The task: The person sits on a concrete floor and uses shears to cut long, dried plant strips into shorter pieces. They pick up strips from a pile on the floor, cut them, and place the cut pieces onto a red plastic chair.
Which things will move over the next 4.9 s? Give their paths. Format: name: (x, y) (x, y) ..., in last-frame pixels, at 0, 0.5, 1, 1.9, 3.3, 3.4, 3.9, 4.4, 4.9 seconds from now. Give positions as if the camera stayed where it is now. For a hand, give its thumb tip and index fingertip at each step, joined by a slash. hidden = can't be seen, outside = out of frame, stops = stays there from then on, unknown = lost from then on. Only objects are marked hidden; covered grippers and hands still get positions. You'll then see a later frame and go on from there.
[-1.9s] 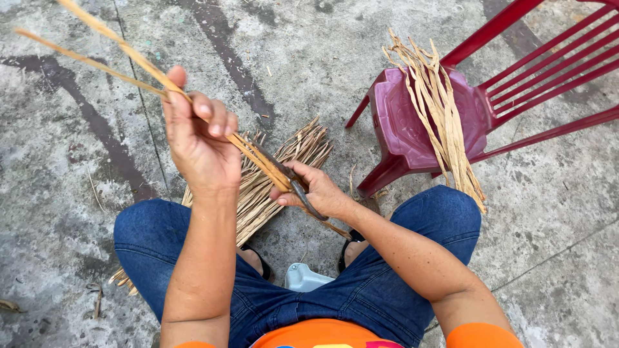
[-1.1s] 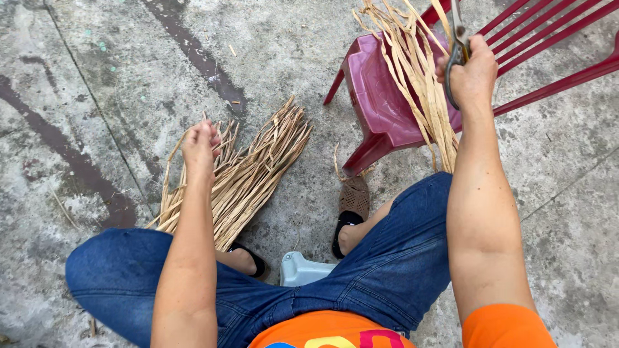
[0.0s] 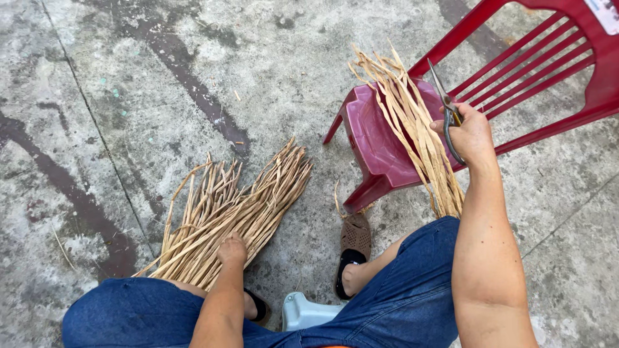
metal shears: (447, 104) (431, 98) (421, 100) (333, 145) (299, 183) (300, 183) (299, 187) (317, 158) (326, 154)
small bunch of dried plant strips: hidden (231, 232) (224, 213) (316, 159) (212, 191) (210, 193) (227, 200) (208, 197) (218, 204)
left hand: (242, 237)/(234, 235) (232, 236)/(229, 232) (230, 221)/(225, 220) (304, 224)/(312, 214) (211, 194)/(214, 194) (210, 197)/(213, 197) (233, 202)/(235, 200) (212, 198)/(215, 196) (223, 202)/(224, 203)
right hand: (431, 126)/(443, 112) (416, 120)/(424, 105) (407, 123)/(416, 108) (310, 164)/(312, 144) (288, 215)/(288, 187) (291, 215)/(291, 189) (287, 208)/(292, 199) (302, 182)/(306, 170) (309, 172)/(318, 169)

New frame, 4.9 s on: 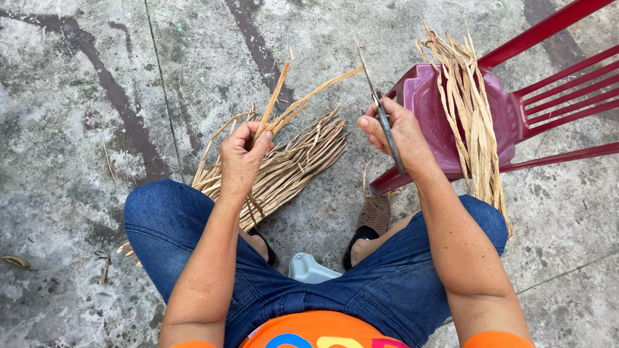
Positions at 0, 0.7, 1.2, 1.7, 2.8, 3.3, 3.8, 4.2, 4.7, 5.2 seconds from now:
metal shears: (379, 106) (349, 125) (353, 114) (309, 158) (497, 109) (499, 75) (491, 77) (488, 70) (482, 68) (458, 66)
small bunch of dried plant strips: (263, 133) (283, 145) (276, 130) (222, 88) hidden hidden hidden hidden hidden hidden
small bunch of dried plant strips: hidden hidden hidden hidden hidden hidden hidden (257, 176) (273, 154) (274, 97)
left hand: (269, 133)/(269, 134) (289, 144)/(288, 140) (279, 137)/(281, 124) (213, 86)/(207, 62) (272, 186)/(267, 176) (264, 186)/(259, 177) (264, 188)/(262, 186) (261, 183)/(260, 180) (277, 163)/(272, 164) (279, 129)/(286, 126)
right hand: (358, 120)/(367, 121) (334, 155)/(346, 131) (334, 140)/(346, 129) (301, 185)/(298, 155) (475, 123)/(496, 116) (476, 96)/(494, 80) (469, 98)/(484, 82) (466, 94)/(480, 75) (457, 90)/(471, 72) (432, 77)/(432, 65)

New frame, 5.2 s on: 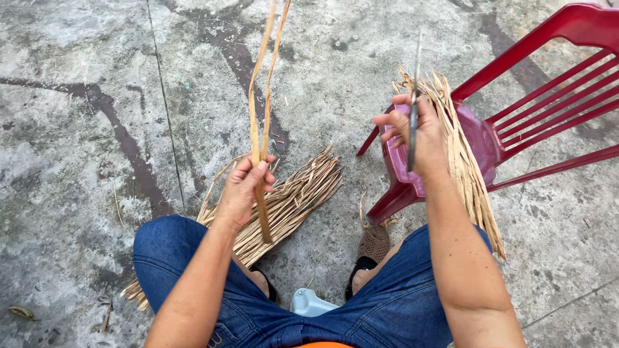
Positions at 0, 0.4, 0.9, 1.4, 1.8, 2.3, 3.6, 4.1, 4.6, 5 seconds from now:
metal shears: (414, 99) (343, 143) (300, 180) (302, 181) (330, 155) (342, 143) (321, 161) (325, 158) (316, 177) (454, 104)
small bunch of dried plant strips: (258, 135) (326, 152) (291, 169) (279, 166) (255, 155) (278, 167) (286, 173) (274, 160) (233, 126) (442, 87)
left hand: (264, 163)/(271, 160) (321, 194)/(329, 191) (298, 172)/(282, 147) (280, 158)/(291, 148) (260, 158)/(267, 143) (278, 173)/(287, 163) (281, 173)/(288, 168) (267, 160)/(280, 162) (179, 89)/(212, 91) (268, 135)/(268, 136)
right hand: (393, 109)/(393, 100) (328, 149)/(326, 143) (289, 197)/(290, 185) (290, 198)/(292, 170) (315, 181)/(319, 150) (327, 165)/(337, 158) (308, 185)/(322, 170) (311, 179)/(318, 166) (302, 195)/(305, 184) (439, 120)/(453, 118)

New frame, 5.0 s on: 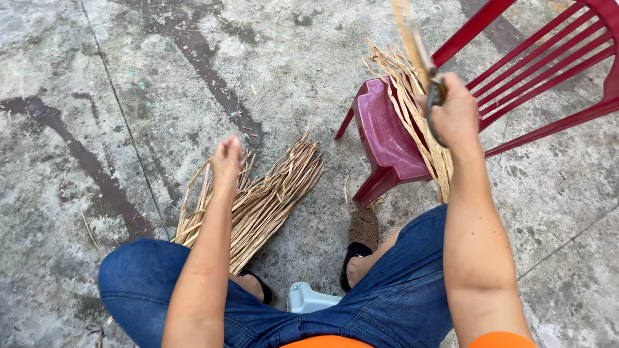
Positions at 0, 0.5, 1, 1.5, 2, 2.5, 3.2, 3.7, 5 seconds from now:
metal shears: (432, 79) (451, 103) (452, 81) (453, 81) (443, 82) (402, 84) (323, 144) (312, 150) (332, 135)
small bunch of dried plant strips: (418, 63) (438, 102) hidden hidden hidden hidden hidden hidden hidden
small bunch of dried plant strips: hidden hidden hidden (246, 210) (243, 206) (227, 144) (305, 164) (262, 169) (236, 173)
left hand: (238, 136)/(239, 136) (254, 224)/(248, 215) (247, 215)/(245, 219) (256, 217)/(247, 207) (243, 212)/(239, 211) (222, 178)/(228, 177) (301, 201)/(293, 168) (263, 175)/(269, 168) (238, 180)/(243, 177)
right hand: (418, 99)/(432, 95) (449, 120)/(456, 107) (434, 103)/(451, 93) (434, 105)/(449, 92) (426, 106)/(440, 95) (375, 105)/(388, 98) (300, 164)/(304, 157) (292, 172)/(297, 147) (316, 169)/(328, 147)

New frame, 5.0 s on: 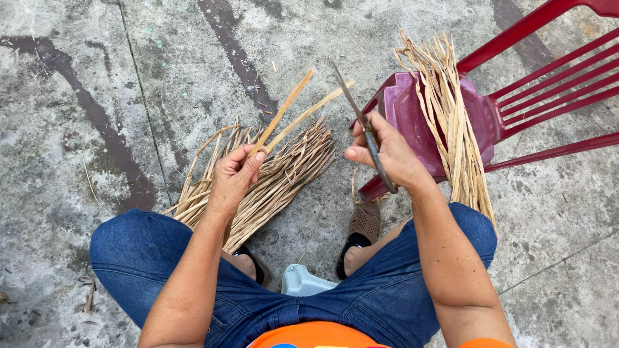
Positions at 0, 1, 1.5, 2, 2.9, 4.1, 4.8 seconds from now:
metal shears: (365, 124) (334, 147) (337, 154) (493, 84) (489, 94) (401, 97) (365, 111)
small bunch of dried plant strips: (261, 148) (238, 136) (256, 104) (479, 90) hidden hidden hidden
small bunch of dried plant strips: hidden hidden hidden hidden hidden (256, 175) (331, 131)
left hand: (263, 155)/(266, 153) (243, 141)/(254, 138) (229, 91)/(236, 74) (272, 160)/(266, 155) (256, 200)/(252, 198) (253, 184)/(253, 183) (302, 192)/(307, 188)
right hand: (344, 154)/(357, 135) (312, 163)/(318, 148) (315, 162)/(318, 152) (475, 99)/(488, 98) (467, 111)/(486, 108) (389, 119)/(394, 99) (346, 118)/(344, 101)

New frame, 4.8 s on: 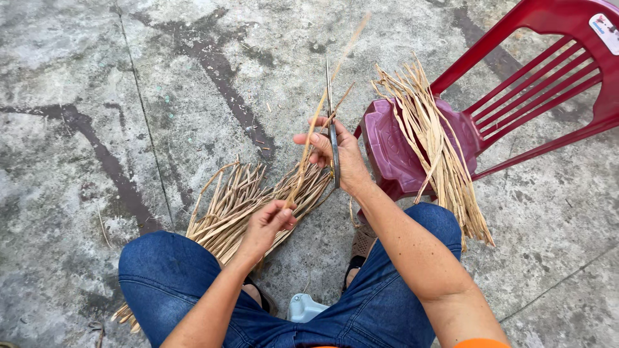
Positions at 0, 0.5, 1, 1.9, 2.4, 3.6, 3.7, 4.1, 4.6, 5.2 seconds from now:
metal shears: (332, 128) (284, 162) (325, 130) (330, 126) (300, 160) (282, 175) (274, 184) (364, 108) (452, 108) (458, 89)
small bunch of dried plant strips: (308, 150) (280, 163) (241, 169) (243, 173) (213, 172) (214, 155) (211, 143) (352, 109) (446, 108) (449, 92)
left hand: (288, 211)/(294, 207) (280, 183)/(279, 160) (246, 174)/(251, 168) (246, 179)/(250, 174) (218, 172)/(225, 170) (212, 153)/(218, 146) (196, 137)/(205, 127) (235, 133)/(239, 127) (261, 213)/(251, 206) (258, 226)/(250, 205)
right hand: (315, 136)/(314, 122) (274, 182)/(278, 169) (303, 159)/(310, 135) (314, 150)/(323, 146) (291, 189)/(302, 170) (272, 202)/(269, 177) (270, 210)/(267, 188) (357, 123)/(357, 114) (444, 127)/(453, 119) (455, 106)/(464, 96)

